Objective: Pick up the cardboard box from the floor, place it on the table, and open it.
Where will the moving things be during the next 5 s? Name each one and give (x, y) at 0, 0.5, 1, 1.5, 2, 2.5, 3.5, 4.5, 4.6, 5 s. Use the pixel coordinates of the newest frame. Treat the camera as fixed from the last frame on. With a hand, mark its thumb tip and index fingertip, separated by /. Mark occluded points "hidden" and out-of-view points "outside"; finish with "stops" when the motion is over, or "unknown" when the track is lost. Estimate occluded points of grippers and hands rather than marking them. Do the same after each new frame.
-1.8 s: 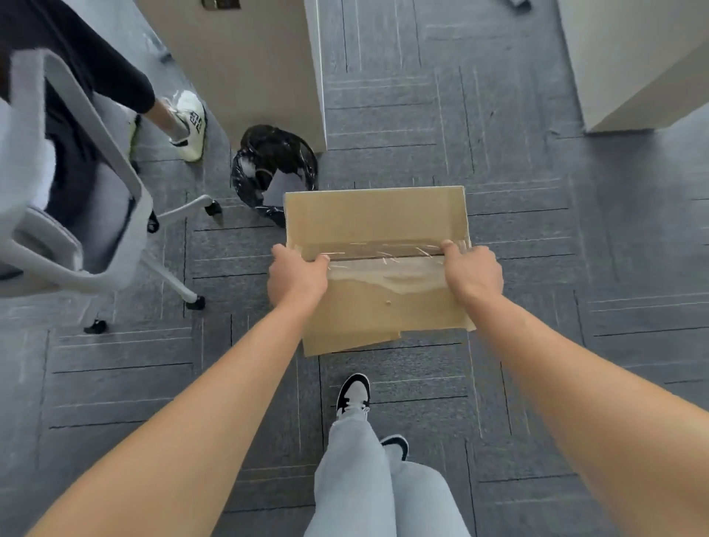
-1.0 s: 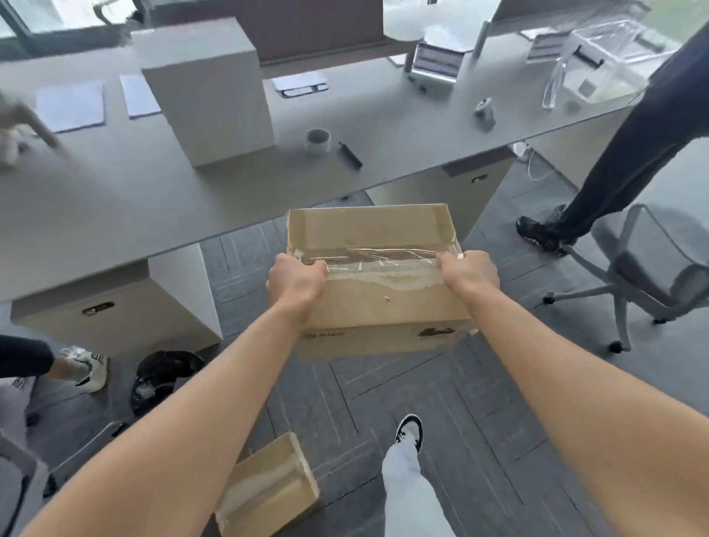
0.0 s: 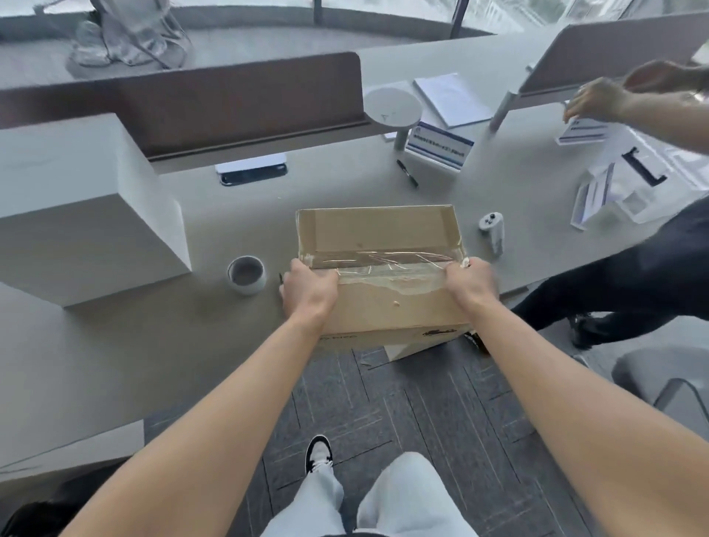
brown cardboard box: (383, 275) (398, 213) (394, 210) (396, 207) (400, 207) (409, 201) (410, 220) (396, 220) (397, 218) (399, 212)
left hand: (330, 272)/(306, 265) (360, 221)/(332, 225) (355, 217)/(324, 226) (388, 231)/(366, 211) (386, 222)/(368, 204) (392, 196)/(389, 208) (397, 231)/(388, 233) (378, 234)/(375, 214) (382, 232)/(376, 218) (373, 199)/(365, 192)
right hand: (454, 266)/(453, 274) (447, 205)/(448, 209) (436, 207)/(446, 211) (414, 220)/(408, 211) (409, 213)/(408, 207) (436, 198)/(433, 202) (423, 200)/(413, 188) (395, 191)/(388, 157) (398, 192)/(392, 157) (400, 226)/(389, 199)

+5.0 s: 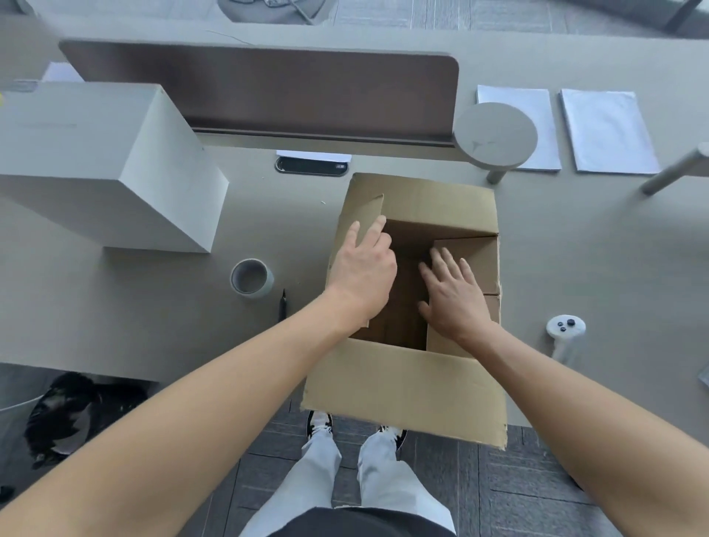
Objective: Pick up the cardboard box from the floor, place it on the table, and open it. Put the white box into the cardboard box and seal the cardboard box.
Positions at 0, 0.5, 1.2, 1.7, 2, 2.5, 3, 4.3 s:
white box with small label: (94, 153) (94, 153) (94, 153) (94, 153) (94, 153) (94, 153) (94, 153) (56, 138)
left hand: (383, 270)/(382, 254) (296, 284)/(300, 251) (358, 302)/(329, 260) (367, 304)/(330, 263) (371, 309)/(331, 263) (364, 300)/(329, 259) (303, 262)/(273, 236) (36, 139)/(26, 128)
right hand: (421, 301)/(424, 261) (416, 311)/(422, 292) (485, 294)/(493, 265) (483, 319)/(508, 279) (462, 316)/(509, 284) (463, 313)/(507, 280) (362, 264)/(387, 224) (106, 122)/(152, 101)

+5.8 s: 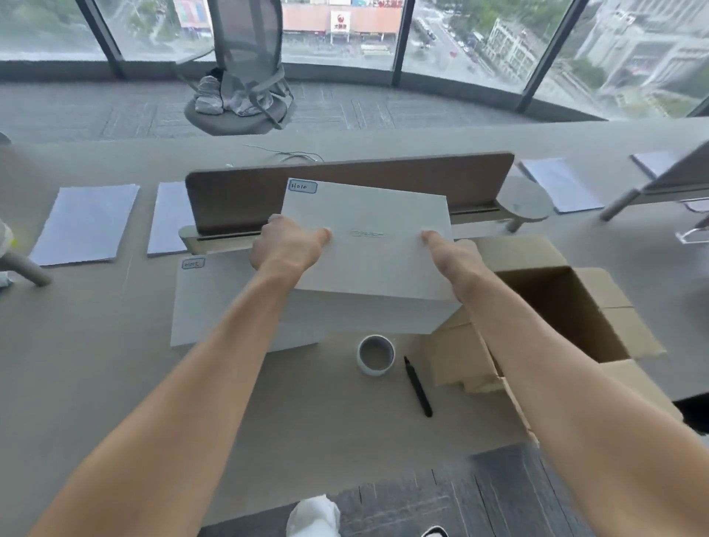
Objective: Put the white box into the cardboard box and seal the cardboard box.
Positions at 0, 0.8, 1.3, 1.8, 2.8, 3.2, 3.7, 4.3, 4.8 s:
white box with small label: (368, 252) (599, 320) (566, 298) (544, 307) (514, 329) (512, 325) stops
left hand: (326, 228)/(287, 231) (603, 297)/(558, 304) (565, 273)/(534, 290) (562, 294)/(518, 304) (532, 332)/(487, 327) (539, 335)/(492, 329) (539, 344)/(493, 324) (529, 347)/(490, 315) (526, 342)/(497, 317)
right hand: (422, 225)/(435, 249) outside/(707, 330) (654, 273)/(665, 289) (631, 282)/(633, 302) (580, 319)/(596, 323) (575, 320)/(595, 310) (580, 325)/(593, 322) (585, 326)/(599, 318) (586, 327)/(600, 316)

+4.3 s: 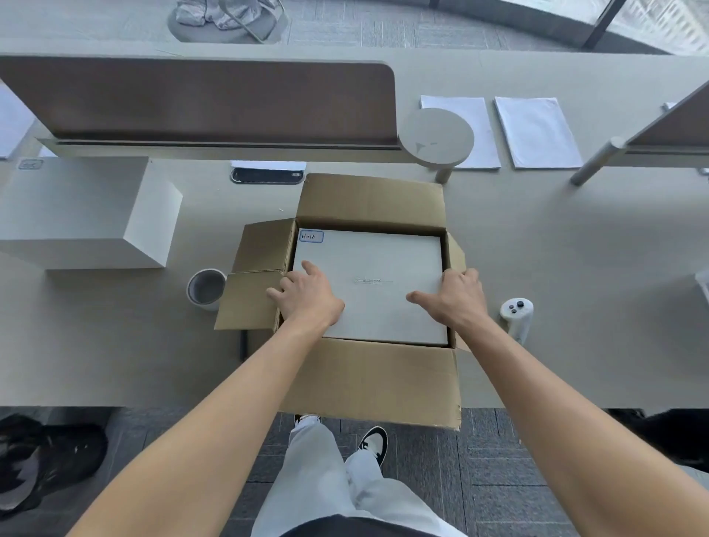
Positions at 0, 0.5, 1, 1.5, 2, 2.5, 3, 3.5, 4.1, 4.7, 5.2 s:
left hand: (332, 305)/(301, 263) (332, 299)/(312, 266) (360, 300)/(358, 284) (424, 305)/(430, 281) (424, 304)/(430, 284) (356, 291)/(349, 275) (260, 260)/(239, 252) (240, 253)/(236, 267) (312, 237)/(314, 260) (336, 300)/(336, 264) (344, 289)/(335, 289)
right hand: (409, 294)/(443, 289) (411, 295)/(443, 287) (444, 290)/(460, 281) (491, 290)/(488, 299) (521, 268)/(512, 269) (406, 267)/(418, 268) (354, 289)/(398, 270) (354, 290)/(397, 271) (378, 297)/(399, 271) (398, 323)/(418, 294) (450, 339)/(491, 328)

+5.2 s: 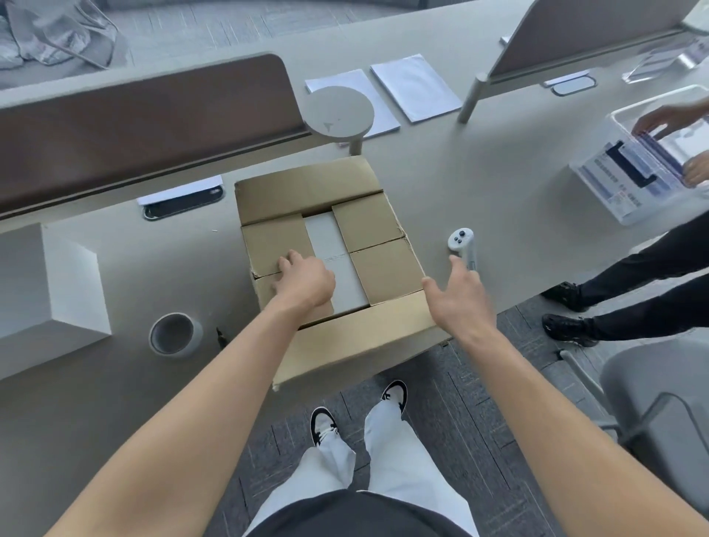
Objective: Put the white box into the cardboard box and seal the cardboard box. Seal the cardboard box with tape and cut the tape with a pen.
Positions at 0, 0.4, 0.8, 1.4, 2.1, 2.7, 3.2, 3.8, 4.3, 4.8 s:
brown cardboard box: (330, 266) (332, 250) (328, 247) (329, 247) (336, 267) stops
roll of clear tape: (176, 334) (176, 334) (176, 334) (176, 334) (176, 334) (176, 334) (176, 334) (176, 334) (169, 331) (178, 308)
left hand: (319, 273)/(309, 278) (337, 211)/(319, 213) (345, 272)/(341, 270) (353, 281)/(342, 272) (365, 289)/(343, 270) (364, 290)/(310, 252) (358, 294)/(309, 251) (211, 324)/(185, 313) (187, 340)/(180, 335) (182, 319)/(185, 319)
right hand: (429, 275)/(455, 254) (416, 213)/(436, 202) (410, 243)/(406, 213) (378, 190)/(385, 179) (388, 229)/(377, 212) (386, 258)/(393, 231) (385, 259)/(390, 231) (257, 274)/(263, 239) (239, 285)/(250, 244) (241, 281)/(247, 246)

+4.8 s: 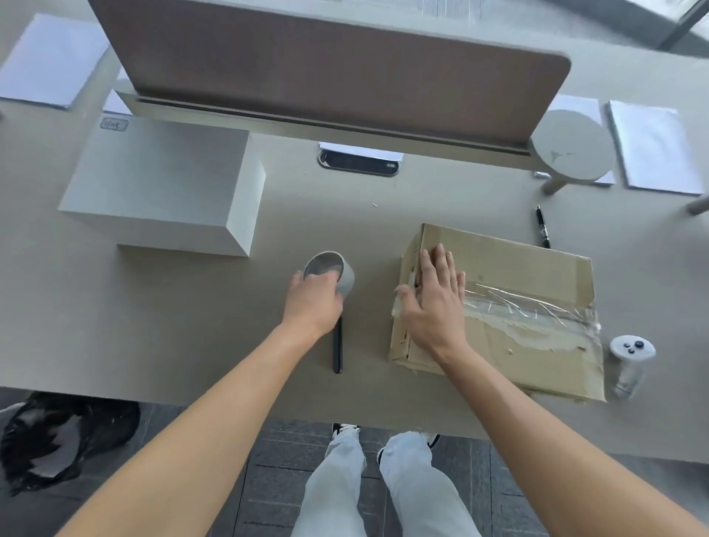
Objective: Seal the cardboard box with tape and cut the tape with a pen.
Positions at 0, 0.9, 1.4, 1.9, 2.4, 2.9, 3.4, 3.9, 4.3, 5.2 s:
roll of clear tape: (329, 273) (567, 341) (588, 331) (574, 332) (515, 309) (482, 293) (484, 301) (482, 303) (480, 303) (486, 306)
left hand: (332, 288)/(333, 289) (582, 364)/(570, 361) (641, 368)/(620, 335) (626, 361)/(595, 323) (579, 332)/(547, 301) (530, 319)/(503, 285) (523, 322)/(509, 299) (521, 322)/(506, 299) (521, 321)/(507, 299) (520, 324)/(511, 301)
right hand: (405, 284)/(426, 251) (607, 345)/(610, 353) (637, 342)/(631, 346) (630, 348)/(620, 347) (646, 327)/(640, 332) (627, 323)/(627, 329) (615, 326)/(614, 332) (604, 327)/(611, 328) (601, 315)/(609, 330) (606, 324)/(605, 351)

